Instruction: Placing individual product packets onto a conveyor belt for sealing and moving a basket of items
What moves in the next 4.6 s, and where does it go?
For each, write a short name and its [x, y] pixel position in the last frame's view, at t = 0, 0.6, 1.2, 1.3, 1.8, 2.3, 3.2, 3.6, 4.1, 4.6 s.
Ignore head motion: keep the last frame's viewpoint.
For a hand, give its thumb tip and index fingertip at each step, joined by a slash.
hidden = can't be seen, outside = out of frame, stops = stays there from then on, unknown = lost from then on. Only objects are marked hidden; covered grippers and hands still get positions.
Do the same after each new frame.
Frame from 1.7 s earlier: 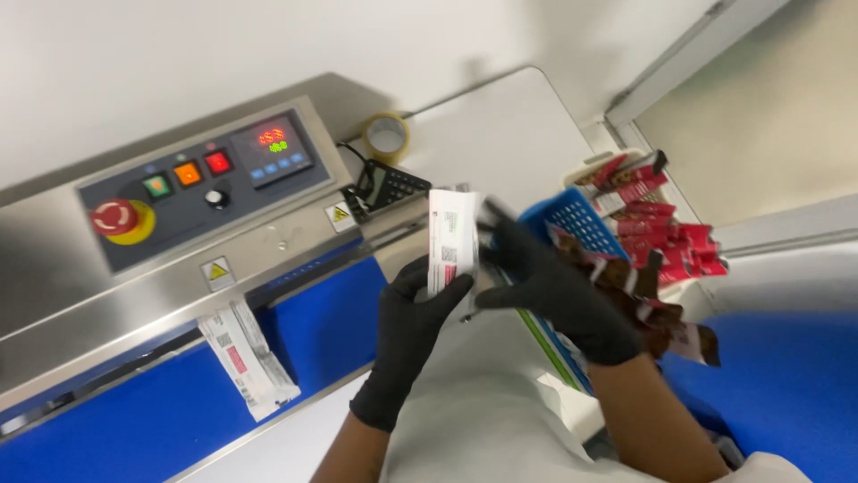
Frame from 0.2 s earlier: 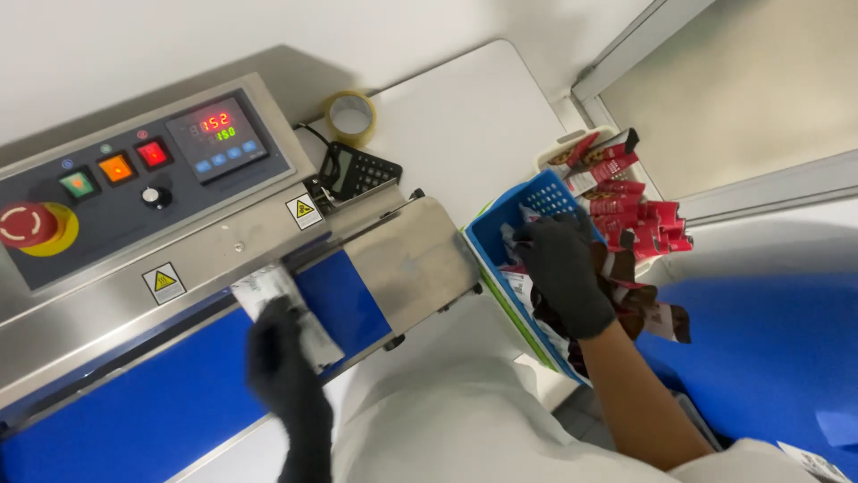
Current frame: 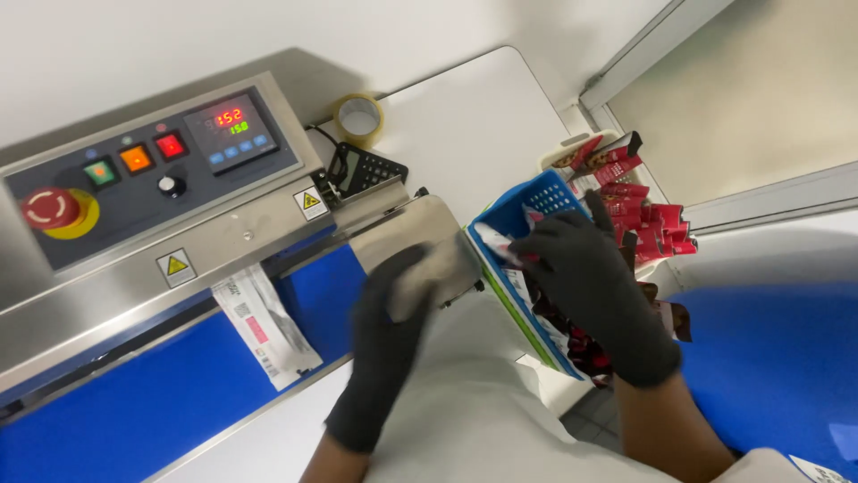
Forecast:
white and red snack packet: [499, 246] [257, 222] [276, 245] [96, 350] [96, 350] [96, 350] [96, 350] hidden hidden hidden
white and red snack packet: hidden hidden hidden hidden [504, 242] [382, 256] [302, 300] [250, 338] stops
white and red snack packet: hidden hidden hidden hidden hidden hidden [526, 239] [489, 282] [379, 253] [334, 280]
left hand: [438, 280]/[417, 247] [375, 237]/[374, 245] [287, 264]/[294, 266] [254, 302]/[244, 293] [468, 273]/[456, 234] [384, 233]/[388, 243] [288, 311]/[266, 301] [506, 282]/[510, 248] [382, 238]/[380, 244] [302, 261]/[306, 264]
right hand: [520, 257]/[517, 241] [389, 232]/[397, 228] [347, 238]/[353, 233] [398, 229]/[394, 214] [520, 250]/[518, 239] [396, 229]/[403, 228] [521, 238]/[541, 237] [513, 288]/[509, 278] [398, 233]/[404, 232] [339, 239]/[344, 239]

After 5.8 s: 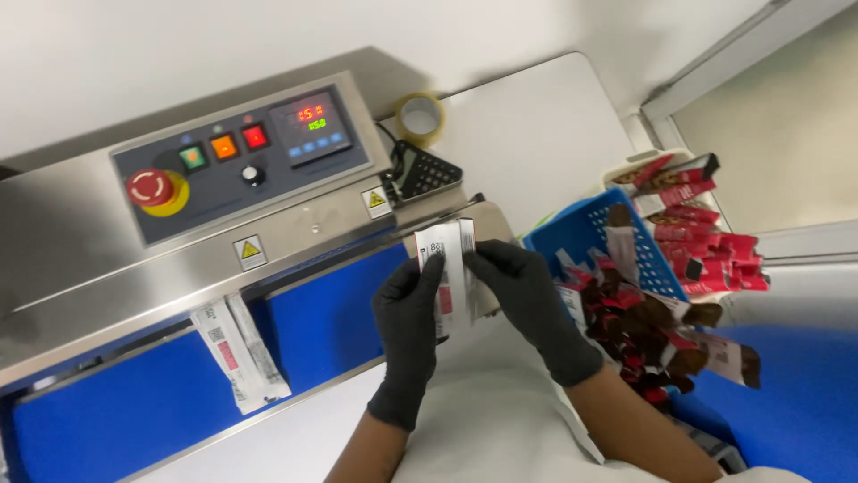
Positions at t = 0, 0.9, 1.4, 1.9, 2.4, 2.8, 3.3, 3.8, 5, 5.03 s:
white and red snack packet: [448, 275] [365, 298] [365, 298] [365, 298] [365, 298] hidden hidden hidden hidden hidden
white and red snack packet: hidden hidden [588, 252] [462, 274] [409, 277] [358, 301] [358, 301] [358, 301] hidden hidden
white and red snack packet: hidden hidden hidden hidden hidden hidden [578, 274] [448, 254] [362, 297] [362, 297]
left hand: [449, 258]/[442, 260] [313, 303]/[297, 292] [503, 273]/[492, 236] [452, 253]/[449, 254] [380, 241]/[380, 243] [295, 316]/[280, 304] [542, 326]/[523, 266] [474, 262]/[452, 243] [311, 302]/[295, 295] [316, 303]/[302, 296]
right hand: [458, 256]/[458, 250] [504, 224]/[502, 207] [596, 245]/[594, 232] [473, 244]/[473, 238] [402, 233]/[407, 232] [524, 245]/[532, 222] [584, 297]/[580, 284] [453, 319]/[453, 294] [536, 240]/[544, 213] [553, 247]/[566, 221]

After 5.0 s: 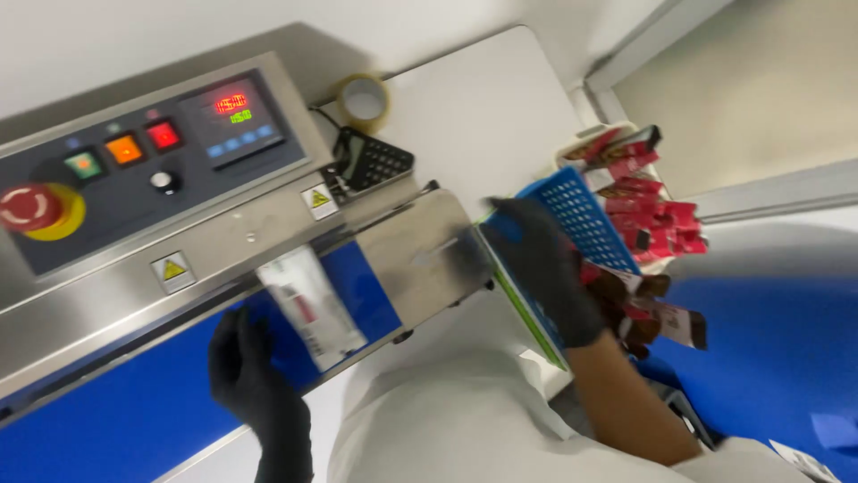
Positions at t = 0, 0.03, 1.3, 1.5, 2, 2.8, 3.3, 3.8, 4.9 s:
white and red snack packet: hidden hidden [398, 269] [387, 259] [328, 295] [214, 384] [214, 384] [214, 384] hidden
white and red snack packet: hidden hidden hidden hidden hidden [477, 287] [408, 257] [409, 275] [400, 290]
left hand: [250, 321]/[231, 315] [256, 321]/[239, 315] [396, 238]/[388, 240] [377, 231]/[377, 236] [278, 279]/[274, 281] [501, 313]/[482, 282] [442, 278]/[438, 247] [432, 305]/[423, 260] [405, 270]/[386, 261]
right hand: [487, 230]/[493, 201] [505, 235]/[516, 207] [416, 229]/[416, 217] [397, 215]/[401, 212] [374, 239]/[379, 230] [531, 296]/[520, 216] [412, 318]/[401, 293] [416, 306]/[400, 287] [411, 263]/[409, 248]

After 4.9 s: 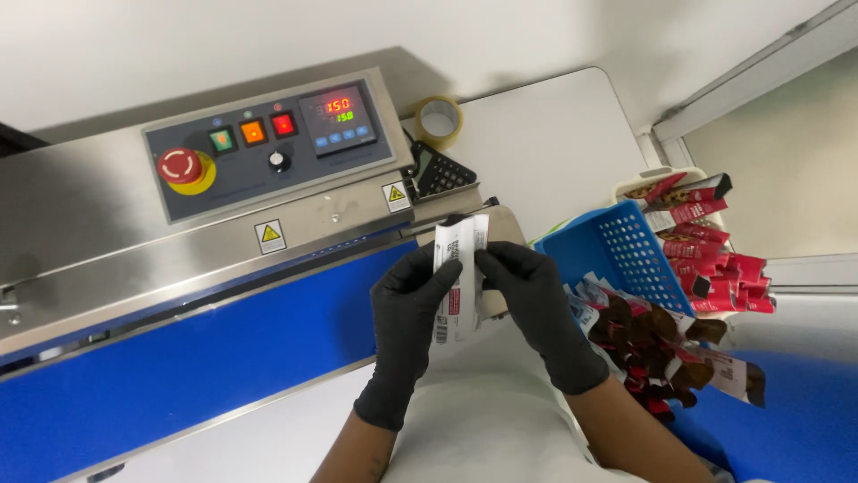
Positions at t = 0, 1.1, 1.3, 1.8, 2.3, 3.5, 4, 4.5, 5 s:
white and red snack packet: [457, 278] [453, 280] [454, 284] [450, 287] [444, 261] [374, 292] [212, 322] stops
white and red snack packet: hidden hidden hidden hidden hidden [602, 300] [505, 280] [449, 259] [380, 287]
left hand: [467, 257]/[450, 248] [435, 261]/[425, 270] [439, 261]/[429, 268] [446, 262]/[436, 255] [439, 244]/[437, 246] [362, 308]/[360, 294] [507, 281]/[495, 273] [430, 232]/[434, 238] [330, 286]/[318, 270]
right hand: [470, 256]/[469, 243] [433, 298]/[442, 297] [435, 297]/[441, 296] [441, 310]/[447, 278] [458, 237]/[463, 234] [589, 283]/[603, 329] [522, 296]/[539, 240] [444, 222]/[451, 222] [472, 251]/[471, 235]

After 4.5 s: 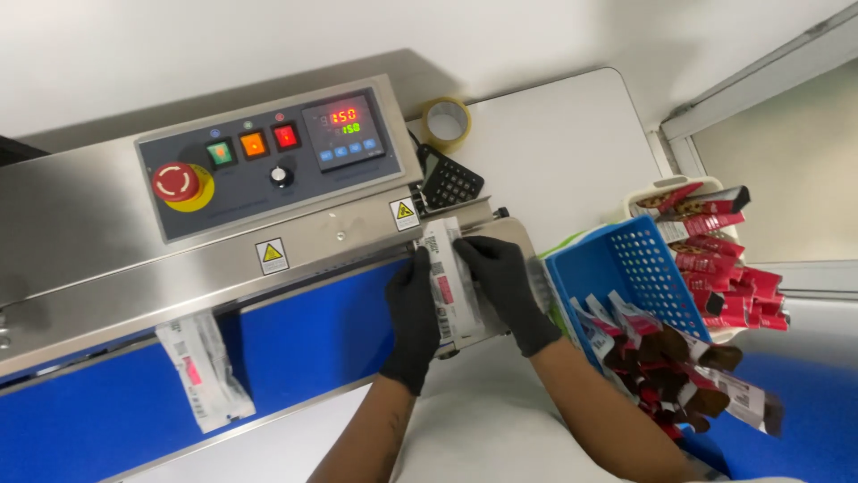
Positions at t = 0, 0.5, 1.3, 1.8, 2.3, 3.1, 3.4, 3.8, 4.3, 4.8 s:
white and red snack packet: [452, 279] [380, 309] [380, 309] [380, 309] [380, 309] hidden hidden hidden hidden hidden
white and red snack packet: hidden hidden outside [469, 289] [409, 311] [384, 459] [384, 459] [384, 459] [384, 459] hidden
white and red snack packet: hidden hidden hidden hidden hidden [621, 334] [567, 368] [466, 289] [437, 287] [376, 312]
left hand: [432, 252]/[436, 257] [328, 309]/[315, 292] [543, 324]/[529, 309] [456, 249]/[456, 271] [373, 262]/[369, 258] [433, 348]/[425, 324] [590, 377]/[583, 329] [472, 266]/[466, 270] [407, 260]/[408, 265] [316, 339]/[296, 325]
right hand: [447, 241]/[453, 239] [476, 274]/[475, 257] [575, 353]/[594, 281] [467, 256]/[470, 249] [414, 263]/[420, 250] [627, 338]/[634, 325] [589, 371]/[583, 358] [481, 267]/[482, 254] [446, 244]/[449, 241] [574, 284]/[576, 262]

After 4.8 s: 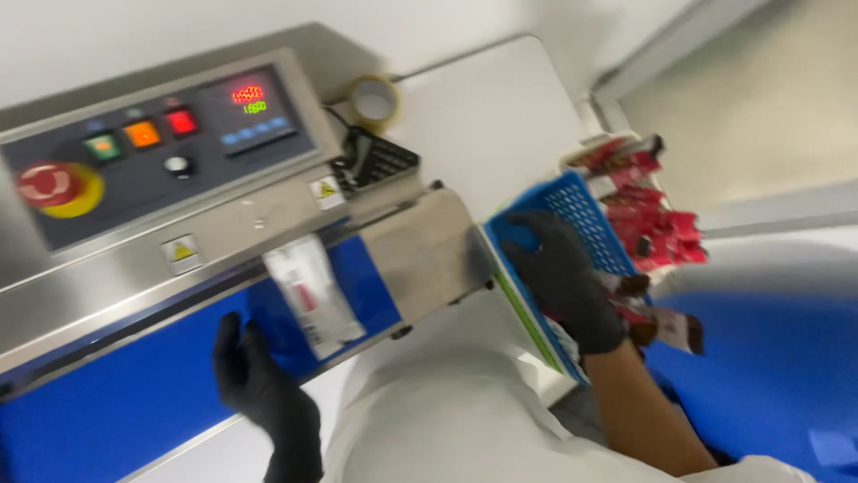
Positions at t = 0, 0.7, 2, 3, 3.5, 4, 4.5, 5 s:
white and red snack packet: hidden [519, 314] [440, 313] [405, 263] [387, 259] [324, 288] stops
white and red snack packet: hidden hidden hidden hidden hidden hidden [558, 291] [448, 267]
left hand: [249, 333]/[226, 322] [521, 335]/[520, 249] [406, 287]/[412, 274] [391, 245]/[385, 247] [356, 225]/[353, 229] [257, 291]/[271, 292] [455, 319]/[439, 279] [498, 283]/[454, 218]
right hand: [504, 241]/[504, 220] [553, 329]/[553, 309] [450, 355]/[426, 331] [414, 247]/[413, 236] [381, 221]/[387, 220] [393, 246]/[386, 230] [585, 284]/[577, 278] [434, 325]/[438, 308]

